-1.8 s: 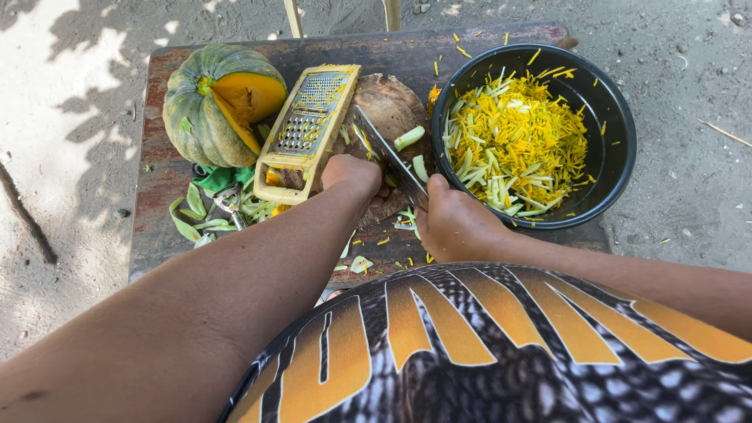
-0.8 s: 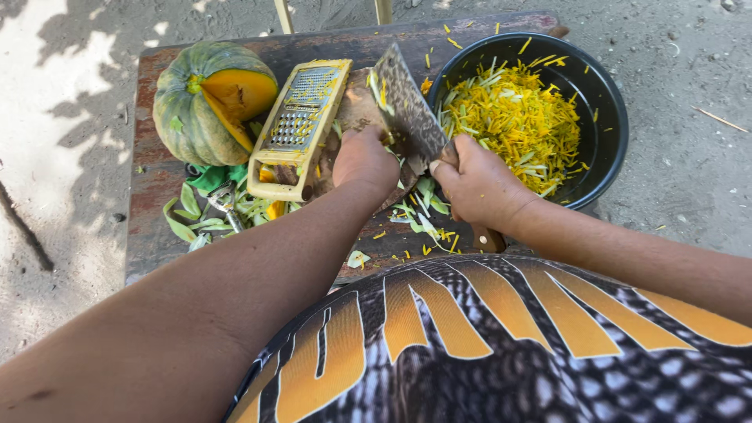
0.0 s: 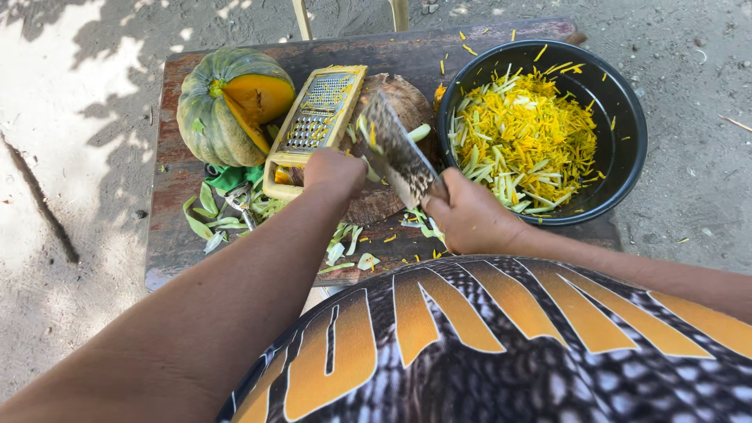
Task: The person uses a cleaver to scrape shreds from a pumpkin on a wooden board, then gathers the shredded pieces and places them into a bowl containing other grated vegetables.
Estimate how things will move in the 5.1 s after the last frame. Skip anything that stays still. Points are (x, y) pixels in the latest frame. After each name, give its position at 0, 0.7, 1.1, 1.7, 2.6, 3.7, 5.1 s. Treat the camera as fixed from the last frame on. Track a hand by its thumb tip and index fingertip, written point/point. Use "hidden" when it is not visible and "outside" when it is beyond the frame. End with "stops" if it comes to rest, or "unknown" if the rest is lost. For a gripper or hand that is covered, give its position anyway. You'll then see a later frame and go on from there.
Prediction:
metal cleaver: (404, 155) (395, 167) (397, 157) (395, 159) (397, 162) (446, 129) (417, 156)
pale green vegetable strips: (376, 174) (382, 174) (378, 175) (378, 176) (378, 177) (410, 154) (410, 154)
pale green vegetable piece: (418, 133) (418, 133) (418, 133) (418, 133) (418, 133) (414, 132) (381, 175)
left hand: (357, 165)/(352, 165) (368, 175)/(367, 178) (368, 173)/(371, 176) (368, 171)/(371, 173) (368, 174)/(373, 178) (400, 138)/(383, 133) (387, 164)/(356, 170)
right hand: (430, 200)/(442, 204) (424, 214)/(442, 204) (421, 203)/(439, 195) (421, 201)/(439, 195) (421, 210)/(440, 202) (457, 177)/(468, 186) (439, 198)/(453, 201)

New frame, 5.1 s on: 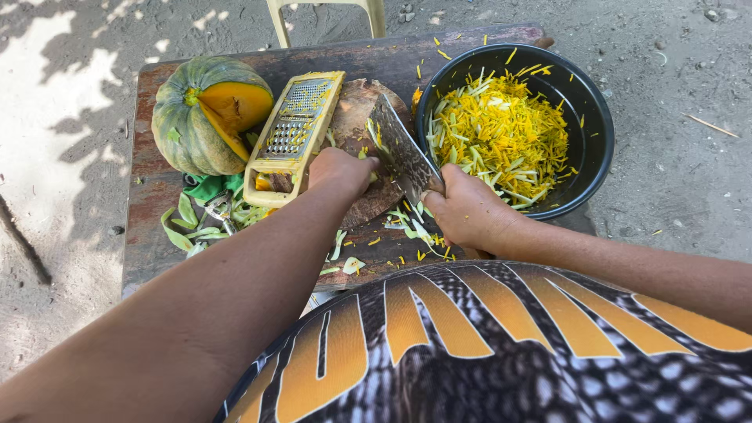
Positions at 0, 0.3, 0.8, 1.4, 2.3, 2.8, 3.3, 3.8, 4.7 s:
metal cleaver: (407, 155) (400, 153) (393, 155) (388, 155) (400, 140) (389, 155) (393, 155) (388, 145) (392, 149)
left hand: (378, 165)/(347, 171) (367, 168)/(362, 176) (371, 167)/(370, 179) (370, 167)/(369, 181) (370, 167)/(366, 180) (368, 167)/(371, 176) (369, 170)/(375, 180) (364, 169)/(371, 176) (356, 174)/(360, 182)
right hand: (429, 197)/(443, 199) (421, 194)/(439, 194) (416, 202)/(435, 195) (408, 207)/(427, 199) (412, 185)/(434, 179) (412, 207)/(432, 197) (416, 205)/(436, 197) (409, 190)/(428, 186) (414, 197)/(432, 193)

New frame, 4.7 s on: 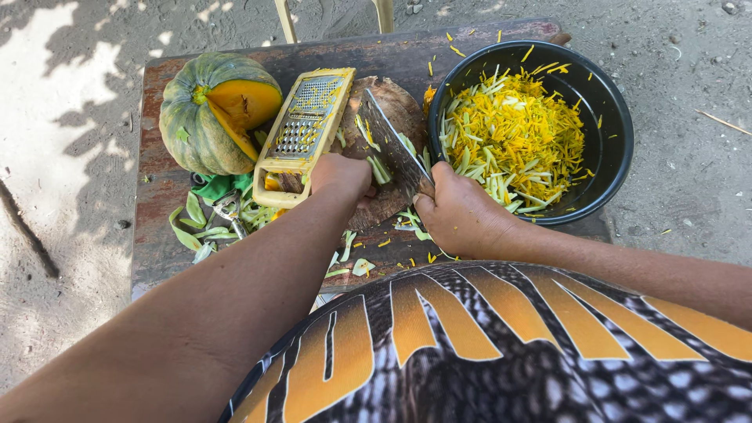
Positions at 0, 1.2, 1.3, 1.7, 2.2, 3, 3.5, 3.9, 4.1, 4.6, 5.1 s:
metal cleaver: (397, 148) (385, 157) (387, 159) (409, 143) (415, 139) (415, 133) (405, 155) (404, 145) (423, 128) (428, 137) (406, 148)
left hand: (359, 172)/(363, 180) (360, 170)/(366, 175) (362, 172)/(369, 179) (367, 181)/(369, 187) (380, 158)/(373, 151) (380, 169)/(383, 172) (380, 172)/(386, 182) (373, 166)/(368, 165) (375, 147)/(385, 132) (369, 147)/(375, 137) (374, 170)/(374, 175)
right hand: (419, 197)/(437, 193) (416, 207)/(434, 196) (410, 207)/(429, 198) (427, 188)/(444, 181) (431, 190)/(449, 186) (434, 181)/(452, 173) (424, 212)/(446, 199) (428, 199)/(444, 196) (439, 178)/(454, 181) (443, 186)/(455, 192) (428, 200)/(441, 206)

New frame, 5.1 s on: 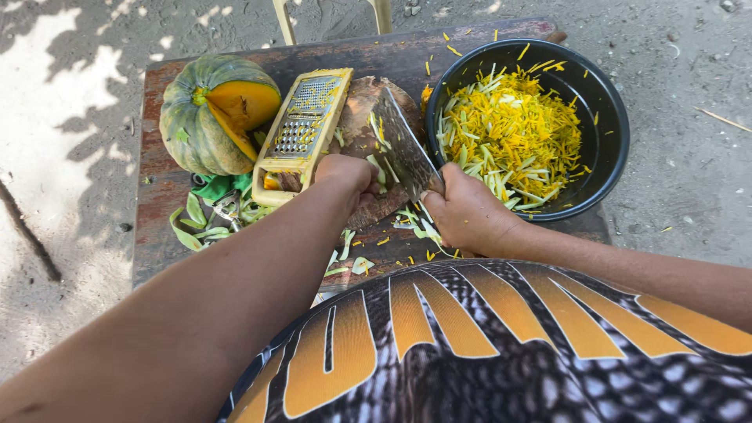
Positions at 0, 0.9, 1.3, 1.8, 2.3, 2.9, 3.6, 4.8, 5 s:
metal cleaver: (409, 148) (404, 159) (401, 159) (409, 153) (434, 144) (464, 122) (443, 152) (550, 125) (608, 120)
pale green vegetable strips: (398, 158) (398, 158) (398, 158) (393, 163) (390, 166) (425, 157) (392, 145) (490, 111) (524, 163)
left hand: (377, 170)/(377, 175) (374, 173)/(378, 179) (374, 169)/(378, 180) (348, 138)/(374, 162) (340, 133)/(365, 153) (428, 165)/(403, 139) (385, 167)/(335, 144) (500, 108)/(483, 99) (495, 125)/(512, 99)
right hand: (431, 200)/(444, 205) (423, 205)/(441, 198) (418, 214)/(437, 205) (443, 184)/(451, 196) (459, 194)/(470, 201) (476, 170)/(487, 173) (453, 203)/(472, 195) (548, 169)/(558, 188) (613, 167)/(626, 182)

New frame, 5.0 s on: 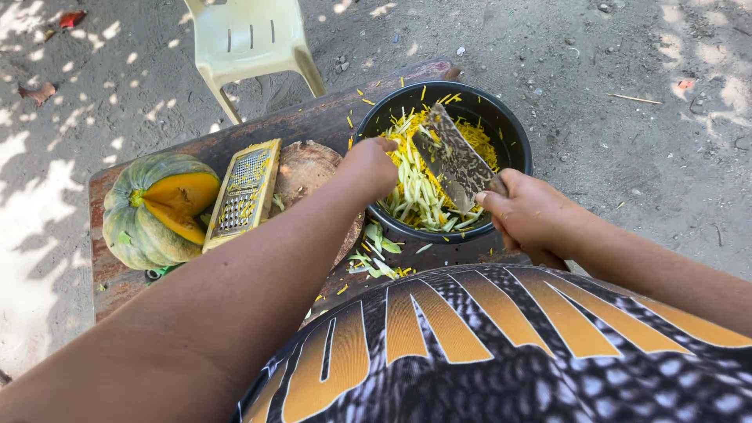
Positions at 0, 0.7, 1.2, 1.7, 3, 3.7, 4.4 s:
metal cleaver: (456, 162) (534, 144) (541, 126) (546, 134) (416, 136) (391, 143) (391, 143)
black bowl of shredded vegetables: (442, 161) (442, 161) (442, 161) (442, 161) (442, 161) (443, 145) (443, 141)
yellow grater: (242, 200) (242, 200) (242, 200) (242, 200) (250, 202) (252, 212) (283, 158)
left hand: (384, 176)/(397, 148) (431, 173)/(433, 124) (434, 118)/(419, 97) (470, 153)/(451, 135) (300, 234)/(287, 223) (258, 277)/(237, 264) (263, 245)/(235, 214)
right hand: (480, 198)/(496, 207) (519, 190)/(523, 204) (531, 194)/(546, 186) (532, 203)/(551, 185) (435, 183)/(451, 146) (425, 237)/(432, 221) (370, 274)/(371, 243)

